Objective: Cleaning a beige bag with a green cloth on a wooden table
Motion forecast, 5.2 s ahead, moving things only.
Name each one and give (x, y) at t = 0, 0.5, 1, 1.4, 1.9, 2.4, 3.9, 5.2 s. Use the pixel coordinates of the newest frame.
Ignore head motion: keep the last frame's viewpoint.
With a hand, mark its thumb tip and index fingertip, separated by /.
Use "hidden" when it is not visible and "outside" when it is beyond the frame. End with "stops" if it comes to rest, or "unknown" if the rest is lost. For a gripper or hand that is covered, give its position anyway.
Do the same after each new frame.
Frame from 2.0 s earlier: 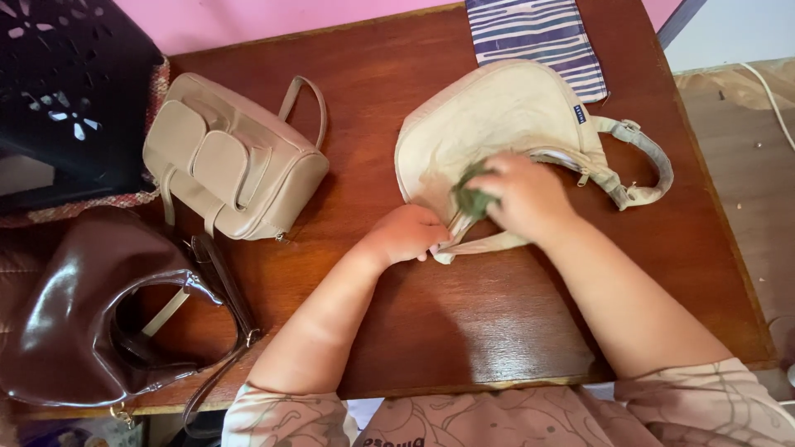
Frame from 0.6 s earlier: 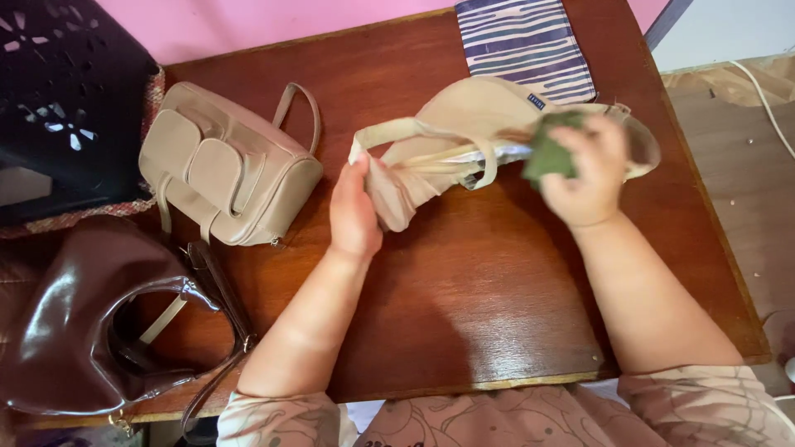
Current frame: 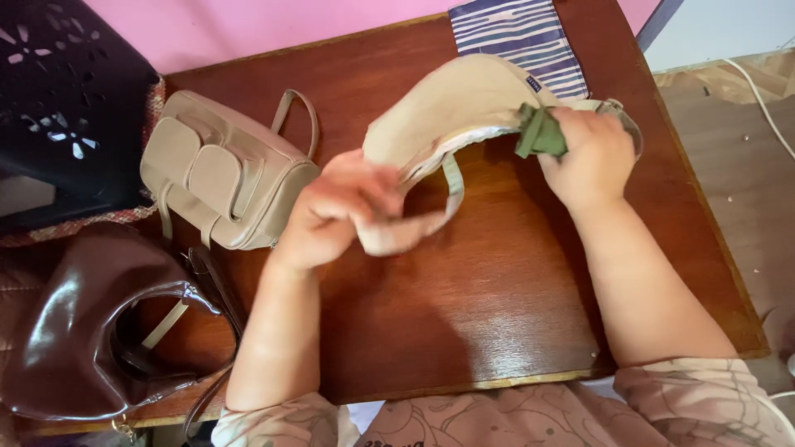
beige crescent fabric bag: (453, 109) (466, 124) (497, 166) (453, 165) (447, 157) (446, 168) (454, 162) (472, 155)
green cloth: (540, 132) (550, 169) (596, 158) (518, 113) (465, 168) (478, 145) (444, 187) (440, 195)
left hand: (371, 210)/(365, 233) (398, 215)/(376, 177) (419, 245)/(434, 230) (430, 199)/(444, 203) (428, 197)/(441, 202) (426, 198)/(439, 204) (429, 203)/(439, 203) (426, 231)/(432, 232)
right hand: (543, 147)/(554, 120) (540, 188)/(539, 156) (612, 175)/(594, 134) (533, 130)/(527, 99) (486, 185)/(472, 127) (488, 158)/(487, 134) (475, 185)/(459, 162) (458, 203)/(447, 172)

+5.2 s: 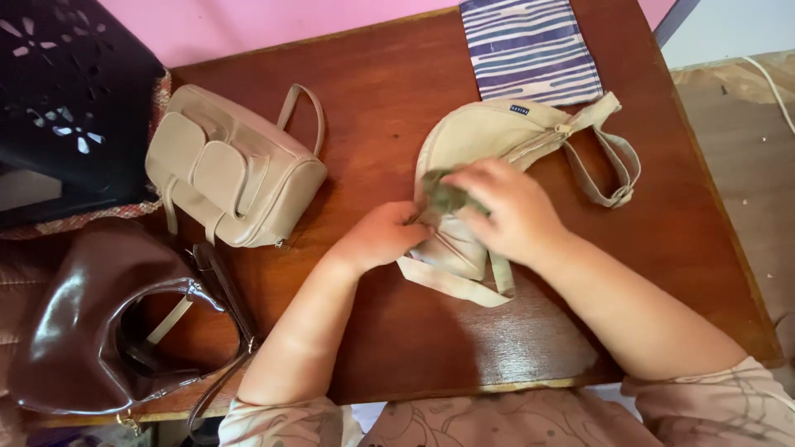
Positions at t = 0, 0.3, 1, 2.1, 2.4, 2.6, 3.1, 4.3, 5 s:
beige crescent fabric bag: (478, 155) (479, 154) (477, 157) (480, 160) (477, 165) (478, 162) (476, 165) (505, 158) (505, 155)
green cloth: (445, 196) (453, 201) (478, 187) (444, 225) (506, 173) (507, 166) (507, 171) (457, 201) (457, 206)
right hand: (463, 205)/(452, 174) (465, 214)/(454, 195) (492, 206)/(478, 187) (457, 233)/(440, 213) (511, 194)/(505, 180) (527, 187)/(526, 174) (512, 191)/(508, 181) (469, 212)/(458, 189) (482, 219)/(464, 197)

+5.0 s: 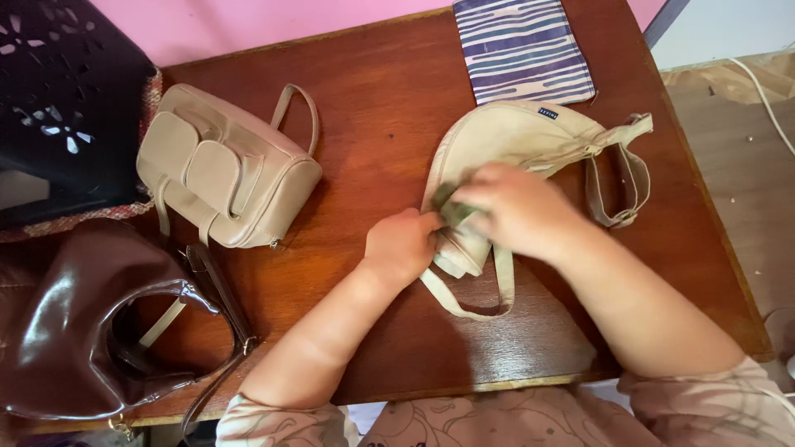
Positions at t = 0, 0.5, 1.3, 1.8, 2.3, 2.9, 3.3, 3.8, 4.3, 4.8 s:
beige crescent fabric bag: (499, 155) (495, 164) (498, 155) (494, 167) (490, 164) (443, 156) (447, 157) (445, 154) (441, 155) (403, 144)
green cloth: (452, 205) (526, 170) (444, 203) (539, 155) (509, 181) (507, 142) (446, 188) (442, 190) (552, 170) (533, 211)
left hand: (435, 234)/(445, 227) (433, 229)/(444, 205) (433, 228)/(419, 206) (437, 223)/(428, 206) (436, 223)/(426, 207) (400, 211)/(421, 191) (425, 208)/(418, 206) (423, 206)/(417, 206) (410, 198)/(408, 189) (446, 219)/(437, 217)
right hand: (477, 218)/(460, 196) (539, 182)/(534, 168) (464, 222)/(447, 202) (557, 172)/(553, 159) (515, 196)/(505, 187) (511, 163)/(514, 139) (461, 210)/(445, 191) (465, 202)/(448, 186) (555, 177)/(545, 155) (529, 220)/(508, 204)

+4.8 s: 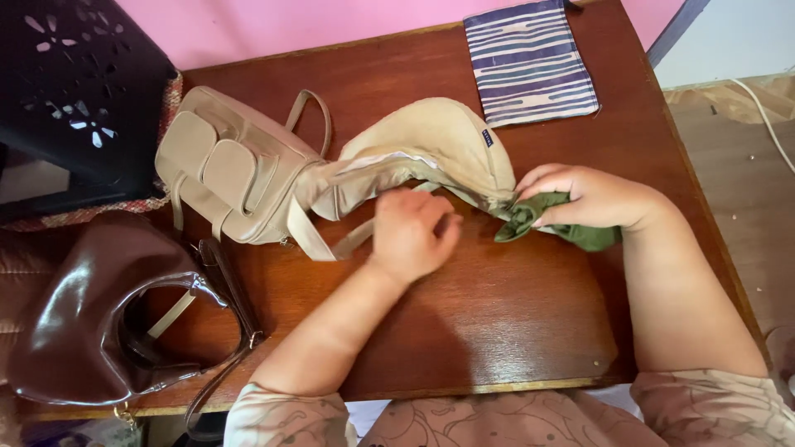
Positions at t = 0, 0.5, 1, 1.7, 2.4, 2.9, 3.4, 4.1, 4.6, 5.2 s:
beige crescent fabric bag: (416, 147) (413, 149) (425, 153) (496, 174) (483, 147) (469, 133) (454, 128) (459, 137) (455, 141) (451, 145)
green cloth: (540, 215) (516, 227) (564, 186) (635, 126) (612, 129) (427, 217) (441, 195) (443, 191) (487, 143) (482, 147)
left hand: (456, 219)/(447, 217) (464, 218)/(453, 223) (437, 196)/(424, 208) (404, 245)/(393, 256) (441, 243)/(416, 193) (410, 229)/(406, 202) (423, 227)/(420, 211) (420, 225)/(419, 218) stops
right hand: (536, 223)/(516, 207) (520, 239)/(495, 219) (572, 196)/(551, 172) (641, 124)/(636, 103) (612, 133)/(617, 115) (443, 235)/(416, 205) (429, 195)/(426, 200) (456, 191)/(432, 186) (496, 147)/(469, 137) (493, 152)/(469, 143)

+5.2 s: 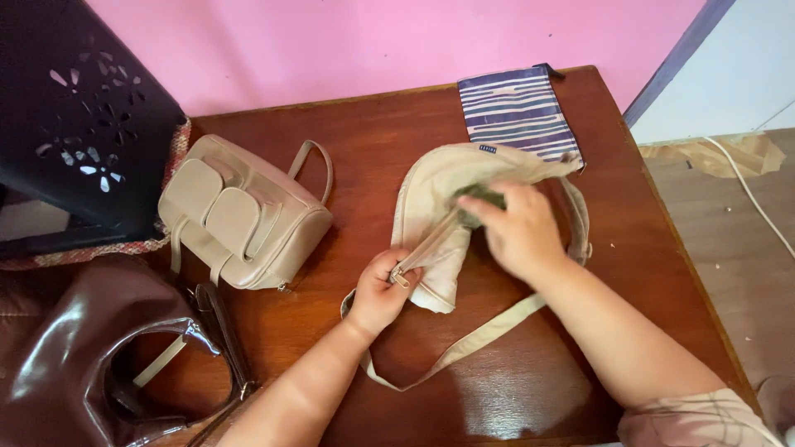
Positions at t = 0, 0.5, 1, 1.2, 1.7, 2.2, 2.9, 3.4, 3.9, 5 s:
beige crescent fabric bag: (447, 199) (449, 201) (453, 197) (448, 202) (450, 202) (452, 197) (447, 200) (448, 197) (446, 203) (434, 211)
green cloth: (477, 204) (477, 205) (451, 223) (484, 202) (468, 211) (437, 232) (461, 216) (431, 244) (526, 177) (527, 182)
left hand: (416, 273)/(416, 268) (417, 271)/(418, 261) (417, 273)/(419, 265) (415, 272)/(417, 266) (414, 274)/(417, 267) (413, 273)/(416, 265) (412, 272)/(415, 263) (412, 273)/(414, 266) (412, 270)/(410, 260) (419, 241)/(421, 239)
right hand: (487, 208)/(465, 199) (475, 223)/(457, 219) (444, 245)/(432, 235) (490, 217)/(472, 208) (470, 230)/(452, 227) (445, 253)/(419, 248) (471, 234)/(450, 231) (444, 263)/(415, 260) (528, 195)/(517, 161) (523, 203)/(533, 161)

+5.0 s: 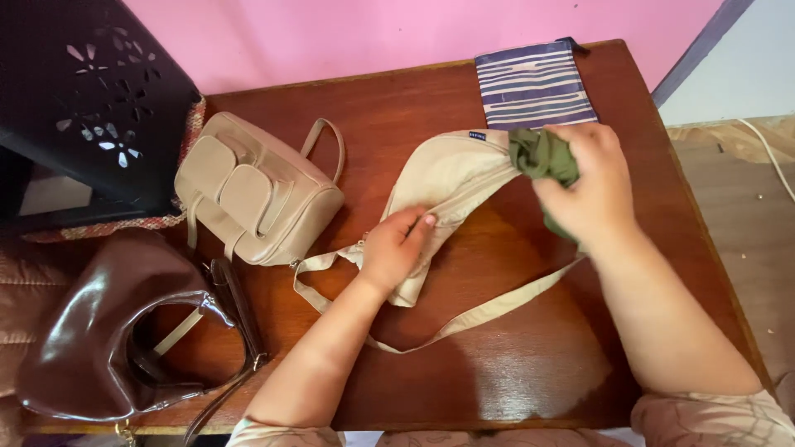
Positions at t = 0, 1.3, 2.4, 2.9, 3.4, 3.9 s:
beige crescent fabric bag: (447, 189) (435, 201) (435, 196) (434, 200) (434, 202) (444, 196)
green cloth: (544, 159) (471, 201) (457, 212) (481, 199) (530, 183) (503, 192)
left hand: (431, 219)/(433, 218) (429, 220)/(429, 223) (427, 219)/(427, 225) (429, 220)/(427, 222) (428, 220)/(427, 221) (424, 236)/(397, 216)
right hand: (540, 180)/(551, 136) (471, 204)/(463, 195) (467, 230)/(442, 211) (487, 219)/(463, 193) (534, 202)/(525, 170) (512, 210)/(510, 180)

